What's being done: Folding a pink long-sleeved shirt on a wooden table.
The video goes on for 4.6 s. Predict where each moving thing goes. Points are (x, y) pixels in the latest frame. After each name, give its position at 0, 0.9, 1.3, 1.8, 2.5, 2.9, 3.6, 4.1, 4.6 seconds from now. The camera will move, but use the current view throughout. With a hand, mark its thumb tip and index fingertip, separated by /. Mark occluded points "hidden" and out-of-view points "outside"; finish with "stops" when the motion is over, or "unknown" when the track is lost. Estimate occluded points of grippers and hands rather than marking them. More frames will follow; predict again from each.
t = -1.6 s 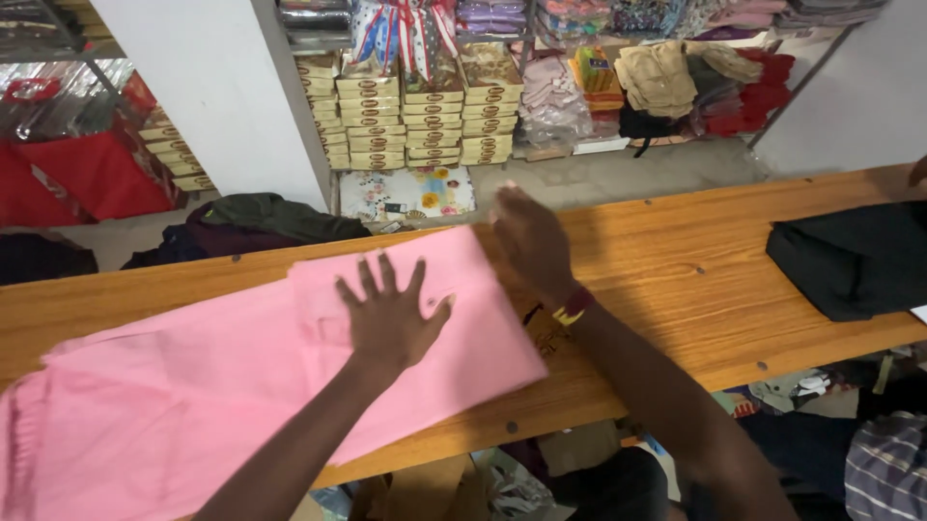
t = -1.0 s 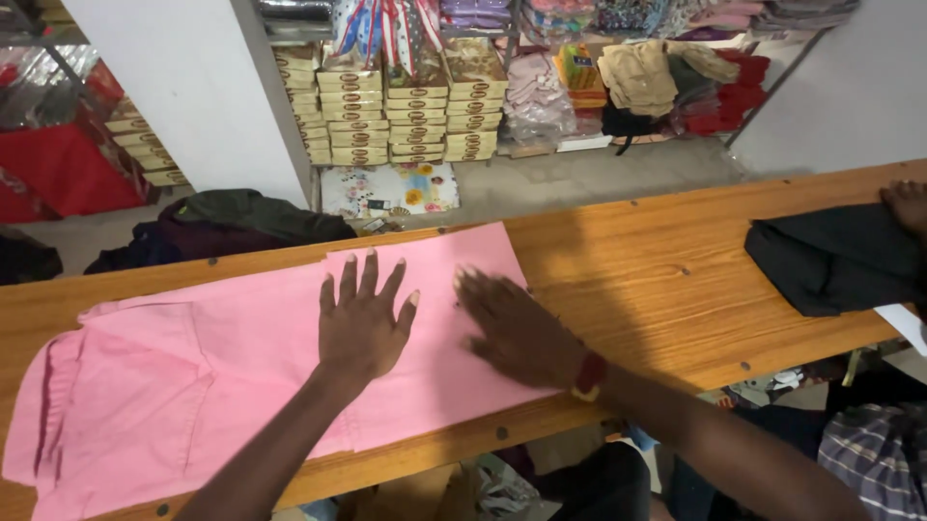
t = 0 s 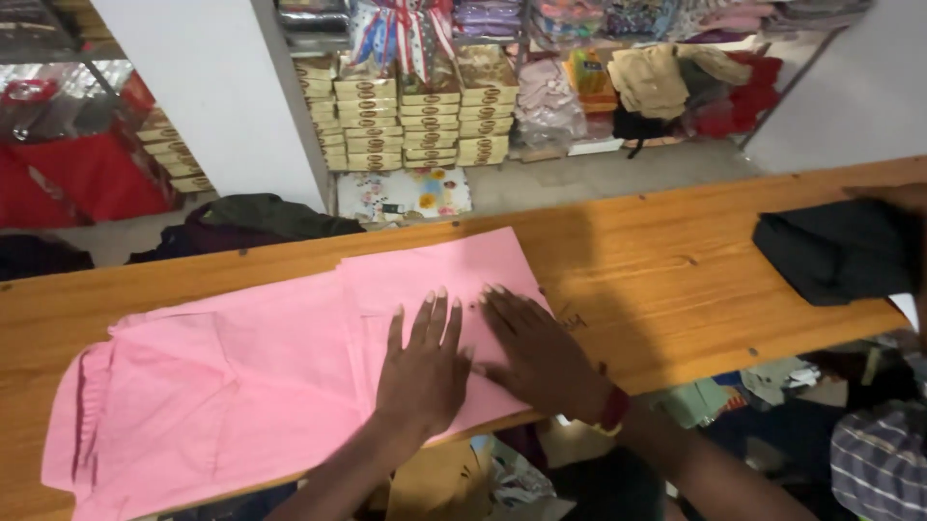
pink long-sleeved shirt: (304, 362) (292, 373) (308, 372) (317, 372) (584, 344) (491, 368) (485, 358) (489, 403) (469, 332)
left hand: (465, 355)/(451, 303) (409, 385)/(369, 330) (406, 385)/(362, 333) (373, 395)/(355, 332) (532, 415)/(522, 354) (365, 400)/(358, 354) (360, 401)/(361, 349) (425, 496)/(388, 328) (398, 367)/(352, 312)
right hand: (479, 367)/(486, 300) (516, 412)/(508, 350) (570, 313)/(556, 299) (527, 305)/(526, 319) (697, 226)/(715, 222) (389, 372)/(398, 364) (432, 455)/(410, 417) (566, 388)/(553, 373) (467, 250)/(474, 204)

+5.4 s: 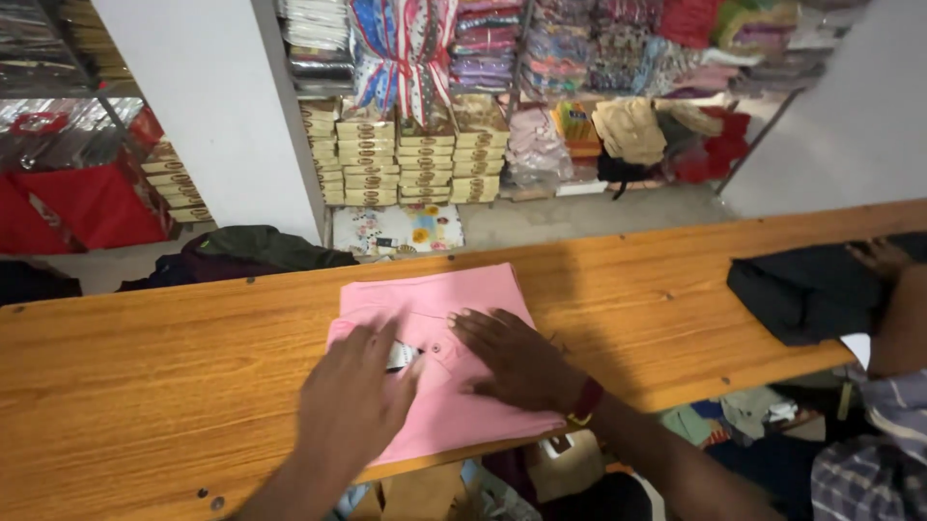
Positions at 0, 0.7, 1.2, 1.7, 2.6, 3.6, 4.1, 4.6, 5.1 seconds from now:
pink long-sleeved shirt: (442, 365) (439, 373) (441, 374) (435, 367) (467, 359) (476, 360) stops
left hand: (420, 369)/(397, 315) (460, 333)/(443, 286) (466, 339)/(442, 288) (469, 344)/(440, 288) (439, 343)/(408, 352) (442, 300)/(422, 267) (427, 287)/(416, 258) (403, 274)/(391, 277) (403, 280)/(376, 275)
right hand: (461, 392)/(454, 326) (468, 314)/(467, 273) (503, 272)/(510, 247) (487, 416)/(502, 363) (497, 321)/(493, 310) (504, 311)/(534, 265) (494, 263)/(502, 234) (493, 274)/(496, 255) (491, 274)/(495, 260)

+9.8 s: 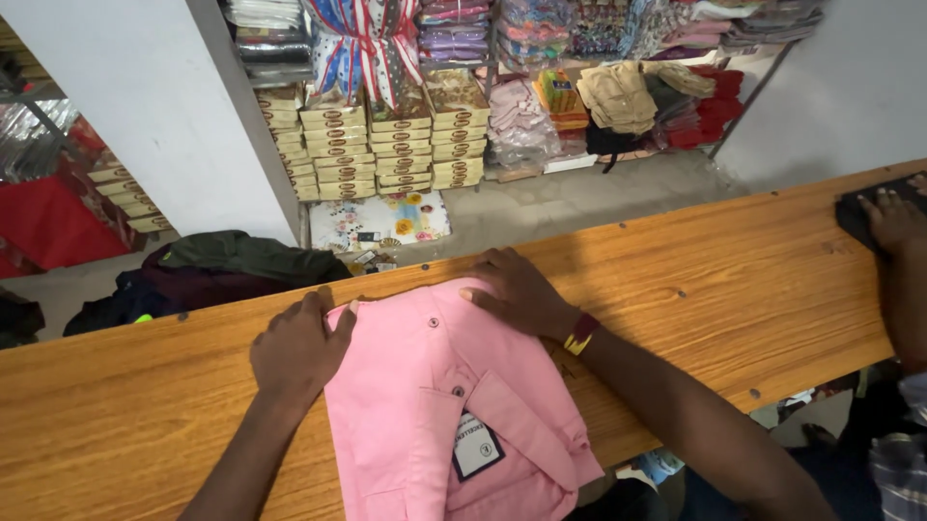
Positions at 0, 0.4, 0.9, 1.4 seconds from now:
left hand: (354, 310)/(327, 313) (355, 311)/(328, 311) (353, 317)/(326, 313) (344, 344)/(305, 326)
right hand: (467, 297)/(469, 278) (468, 299)/(466, 280) (469, 303)/(469, 287) (489, 292)/(497, 282)

